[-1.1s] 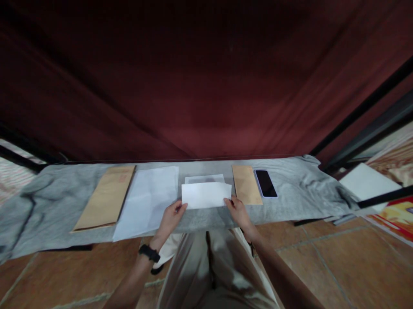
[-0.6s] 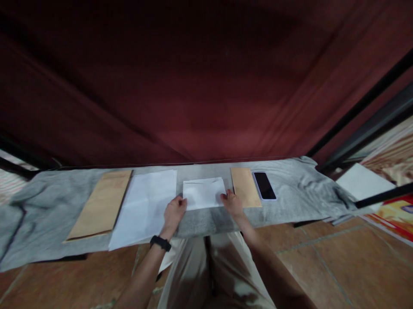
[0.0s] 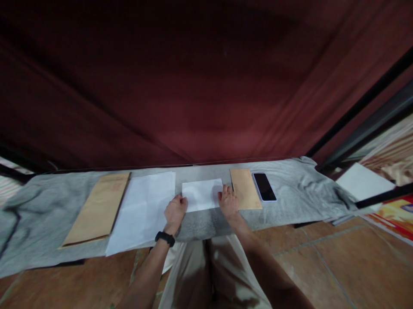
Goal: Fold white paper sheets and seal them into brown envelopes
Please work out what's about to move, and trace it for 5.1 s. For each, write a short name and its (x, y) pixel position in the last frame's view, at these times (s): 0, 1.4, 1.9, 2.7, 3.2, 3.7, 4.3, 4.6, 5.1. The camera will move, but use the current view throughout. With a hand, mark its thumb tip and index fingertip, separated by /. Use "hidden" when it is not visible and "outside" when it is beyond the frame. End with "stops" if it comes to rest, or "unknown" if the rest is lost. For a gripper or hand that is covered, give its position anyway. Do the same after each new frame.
left hand: (184, 199)/(183, 202) (204, 198)/(202, 188) (202, 197)/(201, 188) (196, 203)/(189, 193) (201, 207)/(192, 195) (201, 207)/(192, 195) (199, 207)/(192, 196) (206, 198)/(201, 188) (194, 186)/(193, 173)
right hand: (221, 193)/(224, 187) (210, 198)/(210, 190) (209, 194)/(210, 185) (211, 194)/(216, 184) stops

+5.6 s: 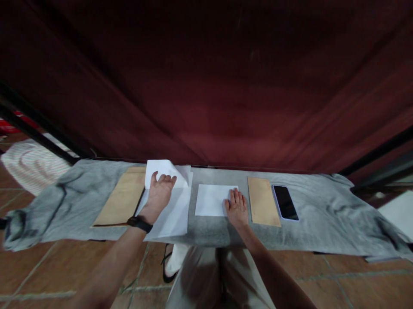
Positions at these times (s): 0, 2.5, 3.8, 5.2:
large white paper sheet: (165, 179) (170, 205) stops
stack of brown envelopes: (122, 197) (138, 192) stops
left hand: (170, 186)/(175, 179) (162, 191)/(159, 184) (225, 205)/(223, 194) (213, 194)/(215, 186)
right hand: (228, 202)/(232, 191) (228, 201)/(232, 191) (229, 212)/(233, 199) (226, 225)/(224, 213)

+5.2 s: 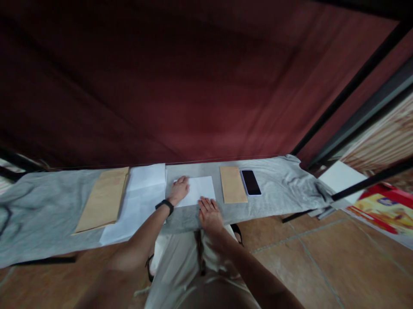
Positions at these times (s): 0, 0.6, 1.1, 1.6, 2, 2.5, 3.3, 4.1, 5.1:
folded white paper: (194, 191) (193, 190) (188, 187) (192, 200) (192, 200) (191, 193) stops
left hand: (187, 186)/(189, 179) (188, 181)/(186, 180) (179, 192)/(175, 190) (177, 215)/(177, 204) (176, 216)/(182, 207) (179, 204)/(178, 200) (179, 197)/(179, 202) (180, 196)/(178, 199) (179, 195)/(177, 197)
right hand: (200, 211)/(198, 201) (200, 212)/(198, 201) (209, 209)/(208, 193) (211, 214)/(201, 206) (211, 210)/(202, 204) (208, 198)/(206, 199) (207, 193)/(207, 197) (206, 194)/(209, 192) (193, 199)/(196, 189)

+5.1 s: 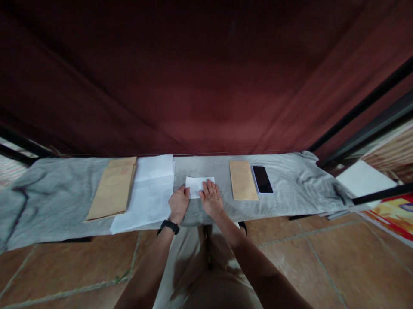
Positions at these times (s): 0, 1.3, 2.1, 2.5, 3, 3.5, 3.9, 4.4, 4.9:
folded white paper: (200, 187) (200, 185) (202, 184) (200, 186) (201, 186) (202, 188) (209, 179) (203, 192) (203, 188)
left hand: (187, 189)/(185, 190) (200, 191)/(196, 182) (195, 195)/(193, 183) (197, 193)/(193, 182) (197, 192)/(193, 181) (199, 191)/(195, 183) (203, 185)/(203, 184) (194, 190)/(193, 182) (209, 196)/(207, 186)
right hand: (201, 193)/(204, 183) (204, 193)/(207, 182) (196, 192)/(196, 183) (201, 192)/(203, 181) (215, 190)/(217, 183) (214, 188)/(212, 188) (202, 195)/(199, 191) (208, 197)/(205, 190) (206, 199)/(205, 187)

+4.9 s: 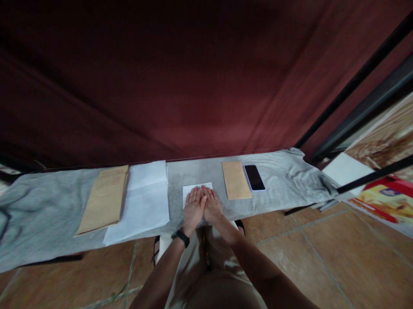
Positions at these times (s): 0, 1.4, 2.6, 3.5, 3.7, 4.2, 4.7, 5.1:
left hand: (204, 198)/(201, 189) (191, 204)/(183, 194) (199, 201)/(199, 191) (196, 212)/(187, 200) (196, 213)/(189, 200) (196, 213)/(188, 201) (189, 197)/(189, 195) (191, 197)/(193, 196)
right hand: (201, 202)/(199, 190) (202, 204)/(206, 191) (204, 203)/(203, 193) (205, 208)/(207, 196) (199, 211)/(198, 200) (202, 213)/(206, 199) (202, 213)/(205, 199) (215, 195)/(209, 190)

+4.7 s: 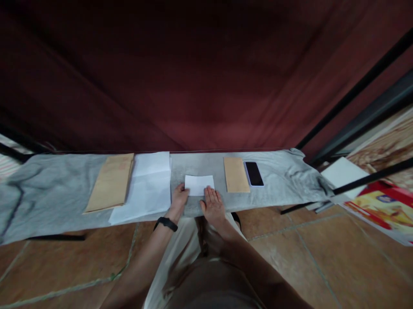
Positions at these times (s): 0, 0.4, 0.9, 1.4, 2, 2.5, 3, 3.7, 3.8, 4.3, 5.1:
folded white paper: (199, 185) (206, 180) (205, 186) (200, 192) (196, 185) stops
left hand: (191, 186)/(190, 185) (193, 186)/(195, 185) (190, 200)/(196, 191) (189, 190)/(188, 192) (186, 191)/(187, 187) (194, 189)/(192, 181) (197, 189)/(193, 180) (193, 192)/(190, 182) (194, 192)/(190, 181) (196, 193)/(194, 183) (202, 202)/(199, 190)
right hand: (202, 202)/(205, 190) (215, 187)/(210, 183) (213, 189)/(210, 188) (211, 182)/(209, 181) (196, 194)/(196, 187) (203, 193)/(205, 183) (204, 193)/(205, 182) (199, 188)/(201, 178) (202, 187)/(204, 178) (205, 198)/(202, 189) (206, 200)/(203, 191)

